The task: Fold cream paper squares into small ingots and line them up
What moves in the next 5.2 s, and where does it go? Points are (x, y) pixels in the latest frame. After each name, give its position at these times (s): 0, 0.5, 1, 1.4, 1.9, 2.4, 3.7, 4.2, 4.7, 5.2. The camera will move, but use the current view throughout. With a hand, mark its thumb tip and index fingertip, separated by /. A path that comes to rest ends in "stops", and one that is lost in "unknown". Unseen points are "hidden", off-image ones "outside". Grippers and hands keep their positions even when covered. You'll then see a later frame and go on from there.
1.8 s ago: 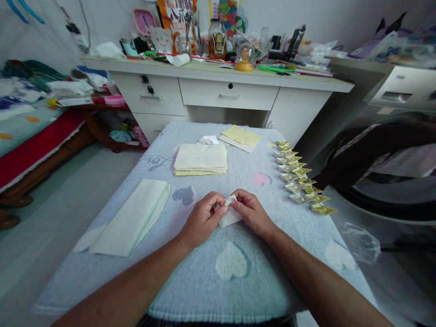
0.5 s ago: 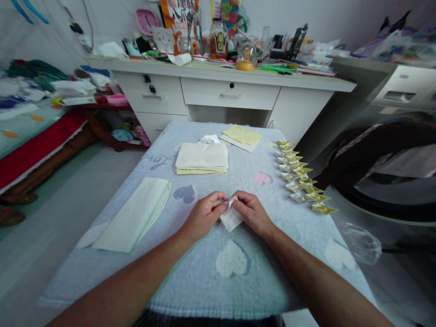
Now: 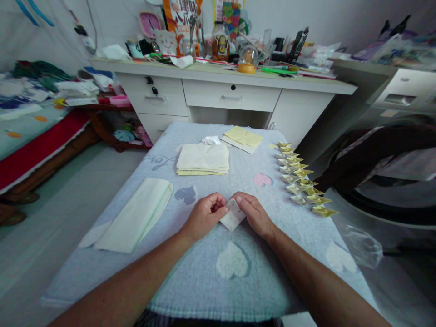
folded cream paper square: (232, 215) (231, 216) (232, 219) (232, 219) (231, 216) (229, 219) (234, 215) (225, 210) (222, 210) (227, 209)
left hand: (229, 207)/(224, 209) (226, 204)/(228, 201) (227, 207)/(231, 204) (227, 208)/(228, 204) (229, 208)/(228, 201) (228, 208)/(223, 213) (229, 209)/(220, 216) (221, 198)/(219, 203) (219, 196)/(218, 201) (223, 204)/(227, 198)
right hand: (234, 199)/(232, 210) (233, 203)/(233, 207) (227, 211)/(231, 209) (231, 205)/(230, 208) (229, 206)/(233, 208) (228, 205)/(230, 209) (237, 196)/(239, 207) (233, 200)/(235, 206) (233, 202)/(233, 209) (235, 203)/(237, 207)

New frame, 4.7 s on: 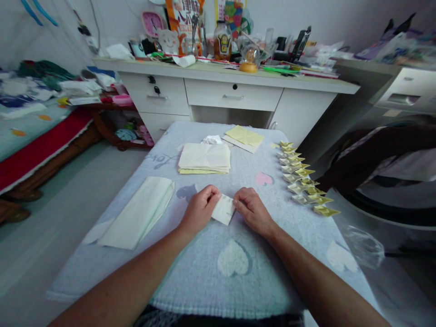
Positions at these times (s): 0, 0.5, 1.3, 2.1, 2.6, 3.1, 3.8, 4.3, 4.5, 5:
left hand: (220, 195)/(220, 200) (224, 203)/(229, 197) (222, 213)/(229, 198) (221, 212)/(230, 201) (221, 208)/(223, 198) (219, 208)/(217, 204) (224, 201)/(221, 198) (226, 203)/(221, 210) (224, 198)/(219, 209) (224, 201)/(223, 193)
right hand: (234, 201)/(234, 207) (236, 202)/(238, 206) (238, 212)/(228, 206) (253, 219)/(240, 212) (243, 218)/(231, 208) (248, 216)/(232, 210) (229, 206)/(231, 206) (226, 215)/(225, 212) (226, 215)/(225, 212) (228, 210)/(228, 201)

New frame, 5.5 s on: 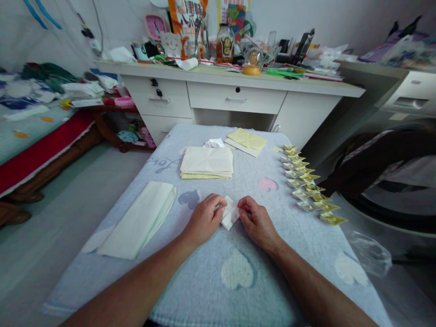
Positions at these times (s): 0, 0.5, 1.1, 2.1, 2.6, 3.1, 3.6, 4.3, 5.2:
left hand: (222, 209)/(227, 209) (220, 222)/(233, 213) (226, 223)/(230, 216) (222, 215)/(221, 216) (222, 211)/(219, 214) (221, 210)/(218, 214) (221, 209)/(218, 213) (221, 209)/(218, 213) (218, 208)/(218, 208)
right hand: (241, 212)/(238, 211) (241, 219)/(234, 213) (236, 221)/(231, 219) (237, 215)/(236, 216) (240, 210)/(240, 213) (240, 209)/(242, 213) (240, 208)/(242, 213) (234, 208)/(239, 203) (226, 210)/(236, 193)

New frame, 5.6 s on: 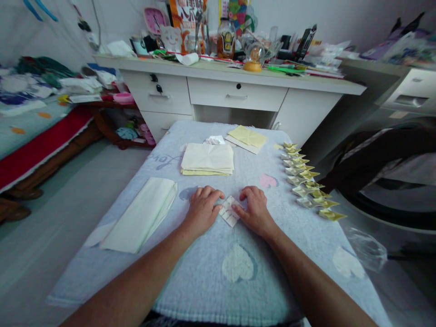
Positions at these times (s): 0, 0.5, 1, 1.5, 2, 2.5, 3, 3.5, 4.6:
folded cream paper square: (231, 211) (231, 212) (231, 212) (231, 212) (232, 211) (230, 213) (236, 199) (239, 197) (234, 206)
left hand: (220, 205)/(224, 200) (227, 207)/(230, 205) (228, 207)/(233, 200) (225, 207)/(232, 200) (224, 206)/(231, 197) (225, 207)/(230, 192) (230, 200)/(225, 201) (233, 203)/(227, 204) (224, 213)/(225, 216)
right hand: (234, 205)/(239, 199) (235, 202)/(238, 205) (235, 203)/(238, 205) (234, 205)/(244, 196) (250, 200)/(249, 196) (238, 208)/(240, 207) (234, 206)/(236, 200) (237, 204)/(241, 203) (248, 212)/(241, 210)

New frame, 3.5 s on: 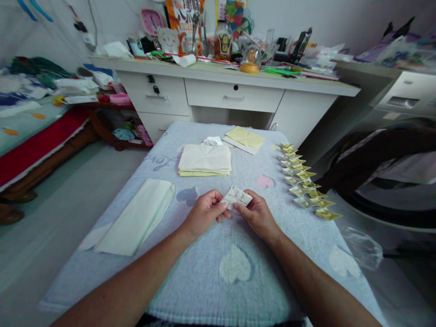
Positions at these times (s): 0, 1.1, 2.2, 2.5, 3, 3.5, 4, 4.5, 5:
folded cream paper square: (236, 198) (232, 207) stops
left hand: (230, 203)/(225, 205) (222, 214)/(222, 217) (224, 206)/(218, 211) (223, 205)/(218, 211) (222, 208)/(234, 201) (221, 208)/(235, 204) (222, 208)/(234, 202) (227, 209)/(233, 202) (220, 209)/(232, 202)
right hand: (234, 205)/(239, 203) (245, 212)/(238, 211) (240, 205)/(242, 208) (239, 204)/(242, 208) (239, 205)/(242, 207) (247, 200)/(246, 203) (233, 205)/(235, 206) (230, 206)/(235, 206) (238, 206)/(243, 200)

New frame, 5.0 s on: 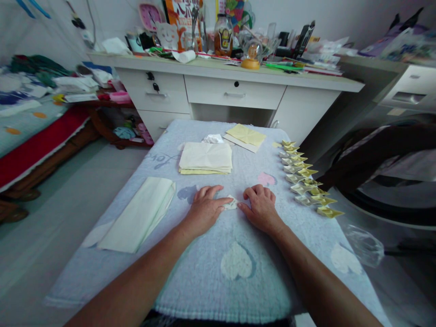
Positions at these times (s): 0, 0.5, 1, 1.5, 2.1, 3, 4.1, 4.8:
folded cream paper square: (231, 203) (230, 203) (228, 200) (228, 200) (233, 218) (231, 208) (232, 203) (230, 204)
left hand: (221, 207)/(233, 200) (215, 207)/(233, 201) (215, 206)/(230, 195) (228, 203)/(226, 205) (230, 218)/(225, 221) (228, 205)/(224, 200) (234, 214)/(229, 198) (231, 205)/(227, 195)
right hand: (239, 204)/(244, 198) (243, 205)/(242, 198) (234, 204)/(231, 203) (236, 201)/(234, 206) (234, 202)/(238, 211) (231, 209)/(236, 209) (230, 210)/(237, 208) (234, 204)/(238, 201)

